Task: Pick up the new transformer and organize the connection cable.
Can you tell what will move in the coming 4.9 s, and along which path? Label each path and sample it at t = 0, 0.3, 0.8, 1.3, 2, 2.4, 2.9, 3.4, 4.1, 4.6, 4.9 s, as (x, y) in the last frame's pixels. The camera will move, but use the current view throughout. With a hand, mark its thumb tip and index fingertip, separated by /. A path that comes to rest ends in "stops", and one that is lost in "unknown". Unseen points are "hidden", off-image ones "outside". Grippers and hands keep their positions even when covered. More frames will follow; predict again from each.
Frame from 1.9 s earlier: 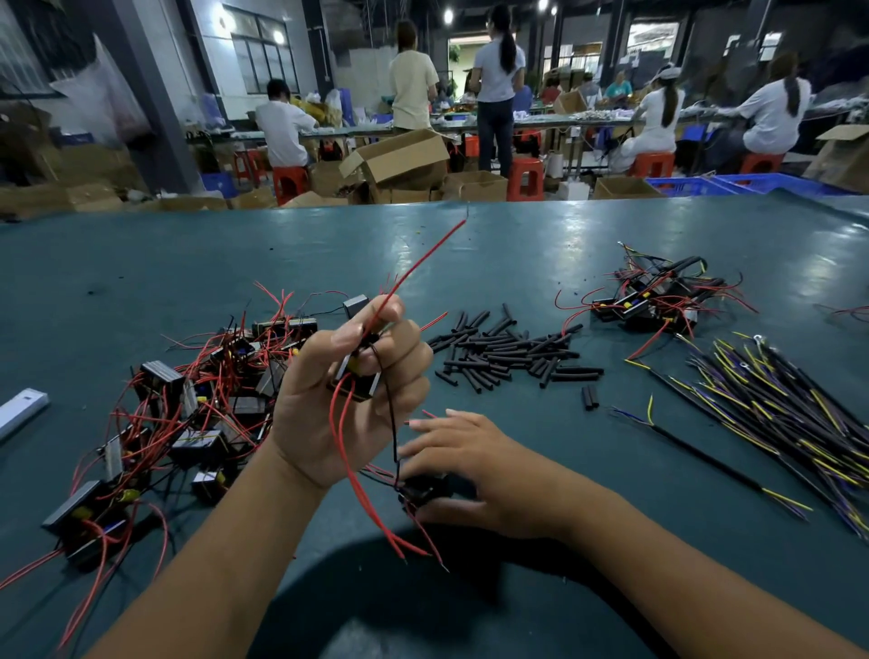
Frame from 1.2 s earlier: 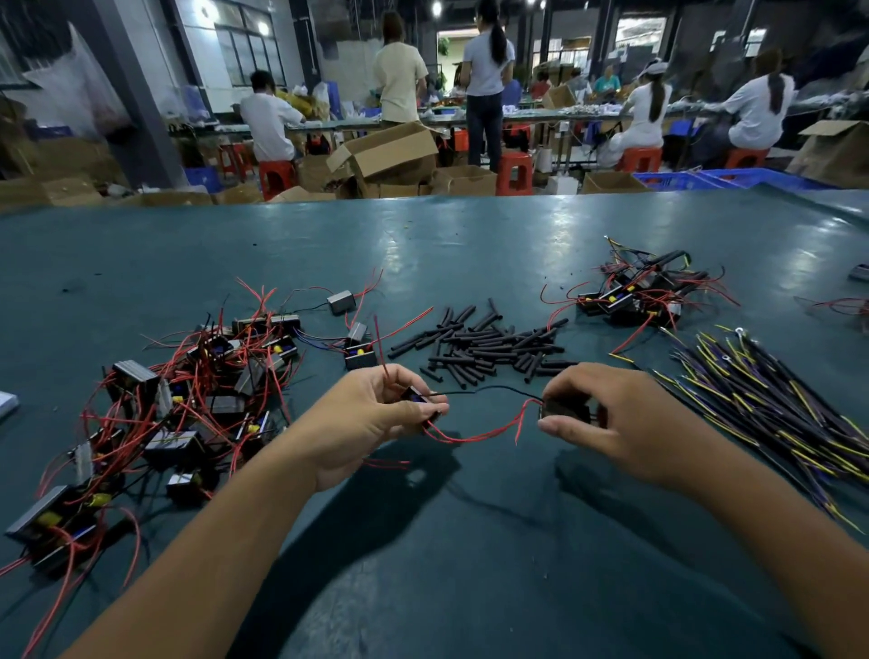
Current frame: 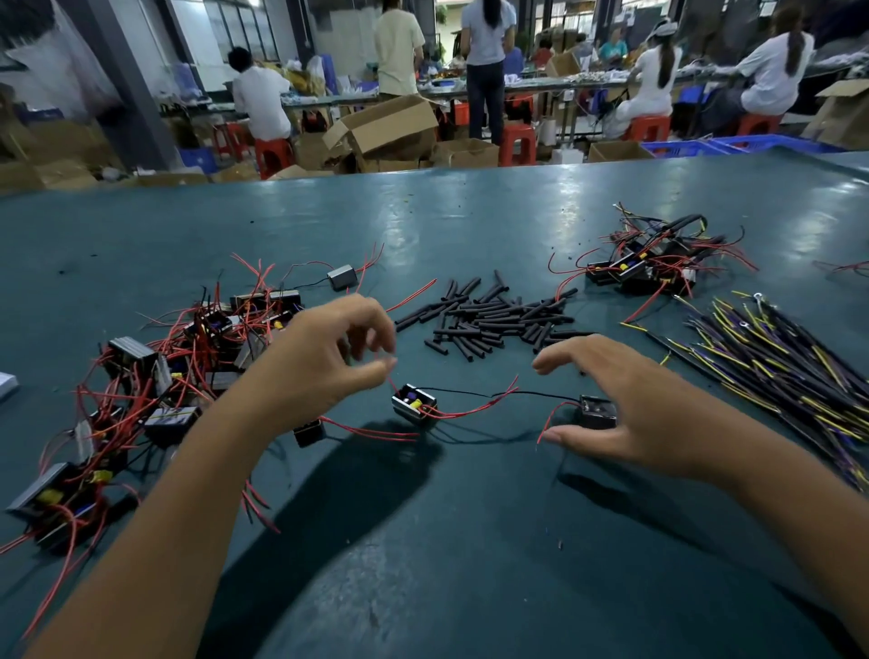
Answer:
black module with yellow dot and red wires: (414, 404) (414, 400) (422, 409) (452, 421) (462, 435) (456, 441) (444, 427) (427, 417) (423, 413) (422, 409) (423, 417)
black transformer box with red and black wires: (597, 412) (597, 412) (597, 412) (597, 412) (597, 412) (597, 412) (597, 412) (597, 412) (609, 392) (606, 408) (605, 409)
left hand: (393, 368)/(389, 356) (442, 428)/(434, 404) (455, 419)/(449, 419) (419, 429)/(433, 438) (436, 455)/(464, 464) (459, 421)/(429, 423) (449, 431)/(453, 412) (427, 399)/(432, 381) (427, 430)/(415, 401) (438, 412)/(432, 388) (440, 385)/(442, 393)
right hand: (545, 437)/(530, 371) (527, 439)/(514, 394) (531, 411)/(524, 395) (542, 395)/(550, 396) (479, 459)/(483, 422) (474, 487)/(480, 477) (593, 333)/(604, 358) (601, 380)/(597, 373) (603, 416)/(600, 387) (602, 433)/(596, 407) (596, 428)/(594, 407)

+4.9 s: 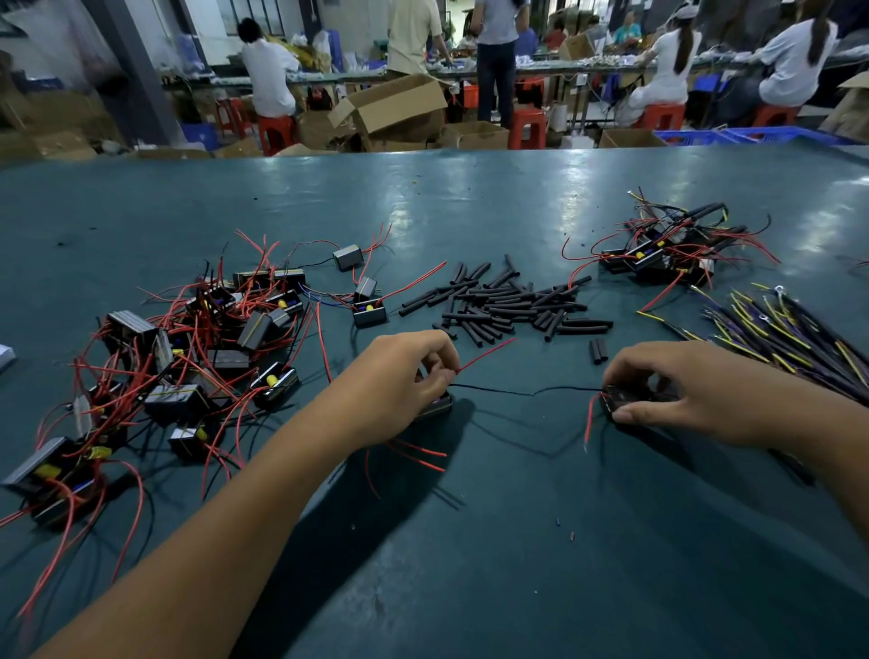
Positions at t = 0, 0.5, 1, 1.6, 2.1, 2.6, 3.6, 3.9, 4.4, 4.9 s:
black transformer box with red and black wires: (627, 401) (626, 389) hidden hidden hidden hidden (601, 446) (600, 446) (597, 446) hidden
left hand: (451, 371)/(454, 379) (459, 400)/(450, 398) (494, 417)/(496, 408) (525, 392)/(516, 398) (525, 383)/(527, 365) (532, 381)/(530, 394) (523, 377)/(527, 398) (524, 376)/(528, 398) (531, 380)/(534, 402) (537, 389)/(538, 398)
right hand: (613, 420)/(612, 399) (579, 413)/(575, 369) (545, 391)/(550, 394) (545, 397)/(539, 392) (566, 404)/(545, 387) (540, 374)/(540, 383) (540, 367)/(537, 371) (538, 367)/(535, 373) (535, 373)/(536, 377) (536, 373)/(539, 383)

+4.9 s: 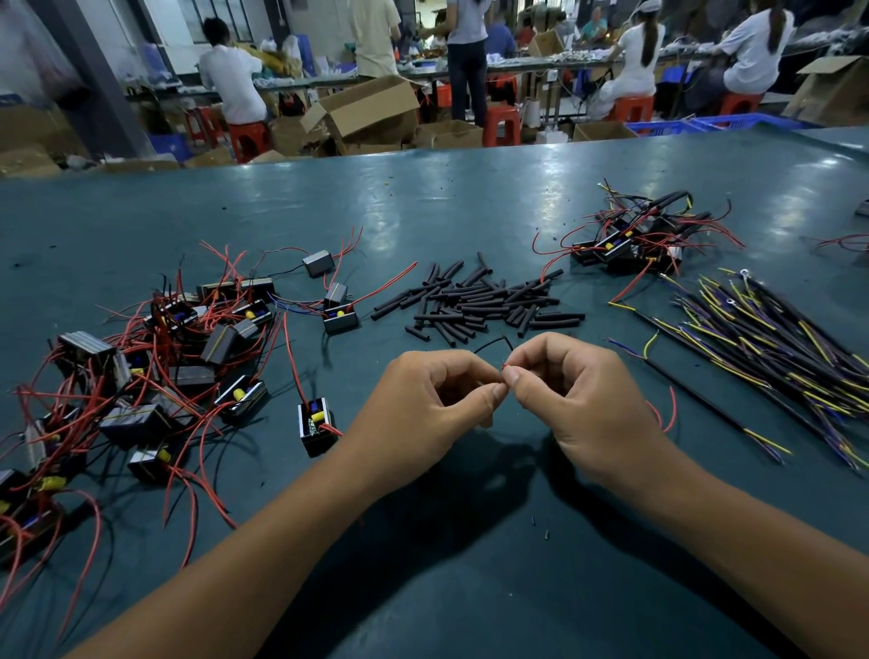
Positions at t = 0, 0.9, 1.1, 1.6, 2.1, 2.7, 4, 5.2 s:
left hand: (503, 387)/(506, 396) (475, 395)/(470, 426) (460, 383)/(482, 376) (494, 391)/(491, 386) (485, 390)/(483, 412) (488, 393)/(479, 379) (486, 376)/(482, 372) (489, 375)/(483, 373)
right hand: (502, 372)/(505, 381) (490, 411)/(493, 411) (494, 407)/(501, 410) (498, 405)/(505, 408) (497, 406)/(501, 411) (502, 400)/(508, 408) (506, 391)/(510, 397) (509, 390)/(513, 399)

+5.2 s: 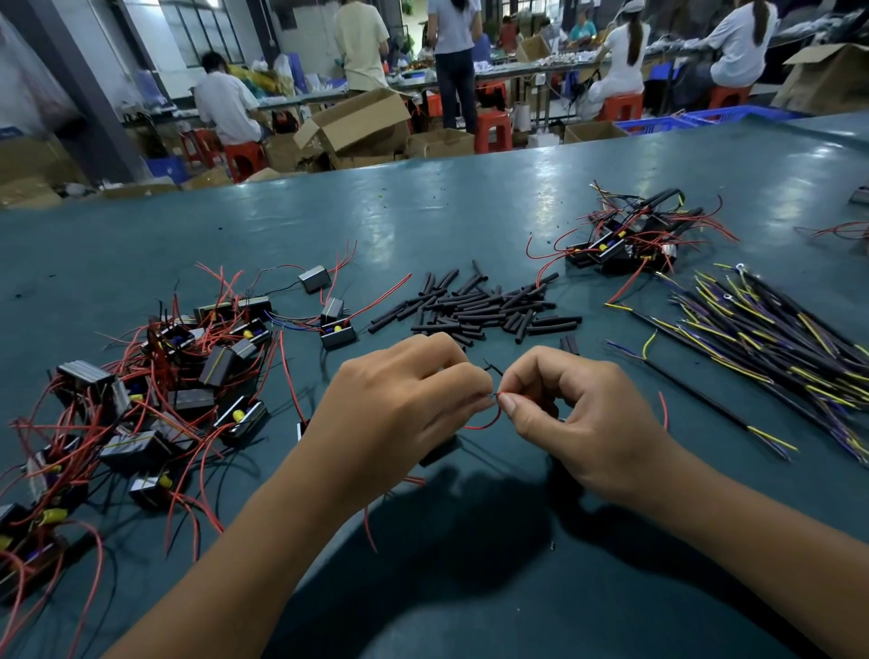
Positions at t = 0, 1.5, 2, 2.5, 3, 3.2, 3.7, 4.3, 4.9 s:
left hand: (483, 388)/(477, 385) (489, 409)/(480, 406) (486, 391)/(480, 383) (486, 379)/(474, 379) (473, 380)/(473, 382) (480, 379)/(477, 385) (485, 388)/(485, 394) (484, 393)/(476, 403) (480, 415)/(470, 429)

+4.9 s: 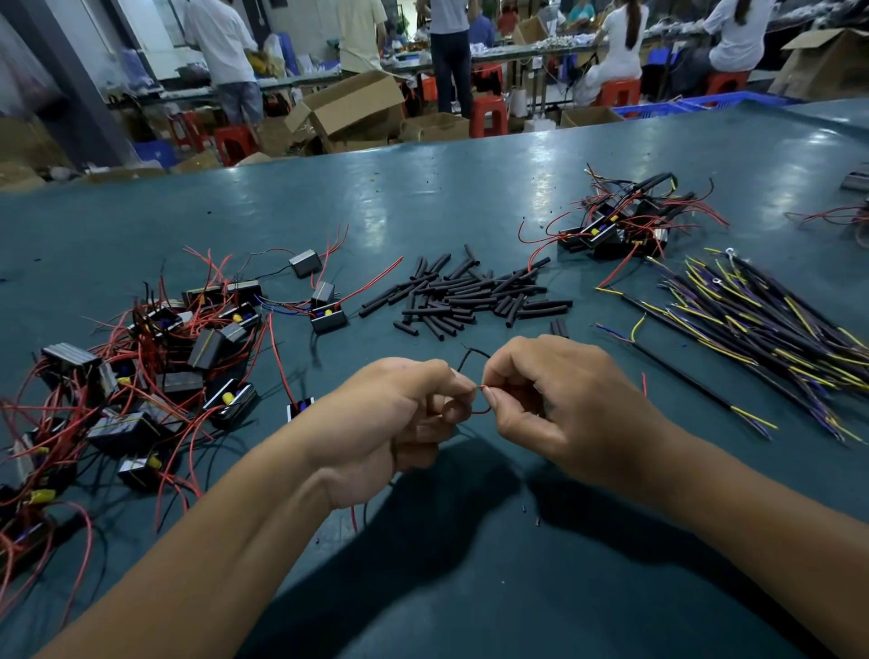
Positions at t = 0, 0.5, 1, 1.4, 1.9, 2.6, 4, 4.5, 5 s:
black module with yellow dot and red wires: hidden hidden (428, 407) (426, 414) (432, 421) (439, 420) hidden hidden (436, 417)
black transformer box with red and black wires: hidden (539, 420) (545, 416) (530, 416) (528, 421) (523, 425) (517, 429) stops
black heat-shrink sleeve: (543, 312) (543, 312) (543, 312) (543, 312) (539, 314) hidden (484, 332) (468, 363) (470, 373)
left hand: (469, 392)/(458, 404) (470, 379)/(472, 367) (475, 350)/(465, 360) (463, 341)/(459, 355) (462, 349)/(457, 364) (465, 351)/(475, 368) (490, 379)/(501, 384) (478, 411)/(480, 390) (456, 377)/(453, 369)
right hand: (490, 392)/(496, 393) (490, 358)/(488, 364) (503, 340)/(502, 345) (585, 322)/(570, 312) (550, 326)/(548, 298) (565, 320)/(573, 320) (510, 330)/(492, 311) (483, 369)/(498, 364) (474, 390)/(493, 391)

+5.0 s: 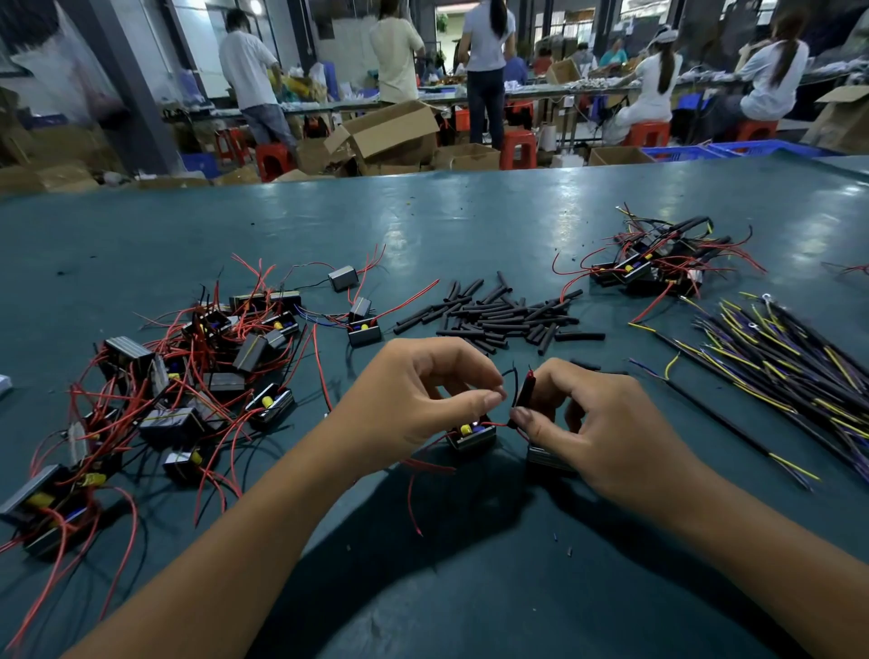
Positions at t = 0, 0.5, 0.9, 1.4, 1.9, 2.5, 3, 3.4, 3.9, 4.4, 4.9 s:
black module with yellow dot and red wires: (472, 436) (476, 439) (478, 436) (476, 438) (474, 443) (477, 436) (476, 440) (475, 442) (482, 445) (485, 434) (497, 448)
black transformer box with red and black wires: (549, 457) (551, 457) (546, 452) (533, 447) (520, 442) (517, 436) (516, 440) (515, 442) (539, 446) (543, 440) (540, 448)
black heat-shrink sleeve: (581, 336) (581, 336) (581, 336) (581, 336) (576, 335) (594, 283) (579, 335) (559, 355) (526, 384) stops
left hand: (496, 399)/(494, 391) (513, 382)/(520, 383) (521, 383)/(528, 379) (502, 359)/(512, 365) (497, 362)/(518, 364) (511, 363)/(531, 383) (513, 368)/(532, 390) (514, 371)/(531, 387) (456, 402)/(483, 388) (535, 446)/(532, 419) (540, 417)/(535, 408)
right hand: (511, 414)/(531, 416) (513, 420)/(529, 420) (513, 419)/(532, 419) (492, 432)/(513, 431) (592, 328)/(588, 318) (592, 312)/(578, 312) (556, 349)/(562, 340) (539, 368)/(543, 358) (509, 399)/(515, 400) (511, 415)/(514, 414) (522, 424)/(524, 424)

